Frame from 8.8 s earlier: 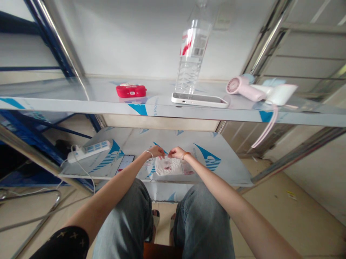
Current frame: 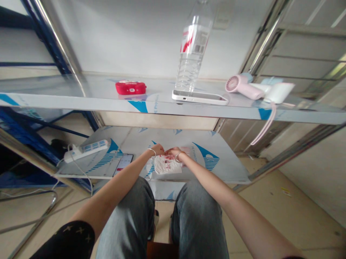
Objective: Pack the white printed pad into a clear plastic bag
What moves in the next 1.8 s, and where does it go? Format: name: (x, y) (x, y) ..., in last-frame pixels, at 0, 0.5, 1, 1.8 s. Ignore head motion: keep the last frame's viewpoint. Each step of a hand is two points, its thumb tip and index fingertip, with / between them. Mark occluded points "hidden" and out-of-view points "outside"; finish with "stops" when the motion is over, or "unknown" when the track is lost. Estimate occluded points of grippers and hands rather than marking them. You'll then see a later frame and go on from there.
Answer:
left hand: (164, 154)/(163, 155) (162, 152)/(163, 155) (162, 149)/(160, 148) (166, 149)/(163, 153)

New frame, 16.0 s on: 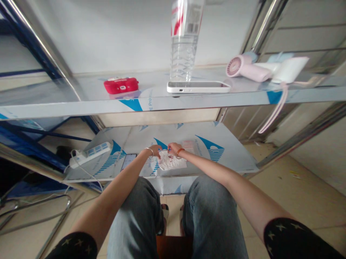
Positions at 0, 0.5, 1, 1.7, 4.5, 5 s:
right hand: (169, 152)/(168, 151) (164, 152)/(161, 150) (165, 153)/(164, 153) (173, 150)/(169, 149) (172, 150)/(172, 153) (174, 150)/(176, 152)

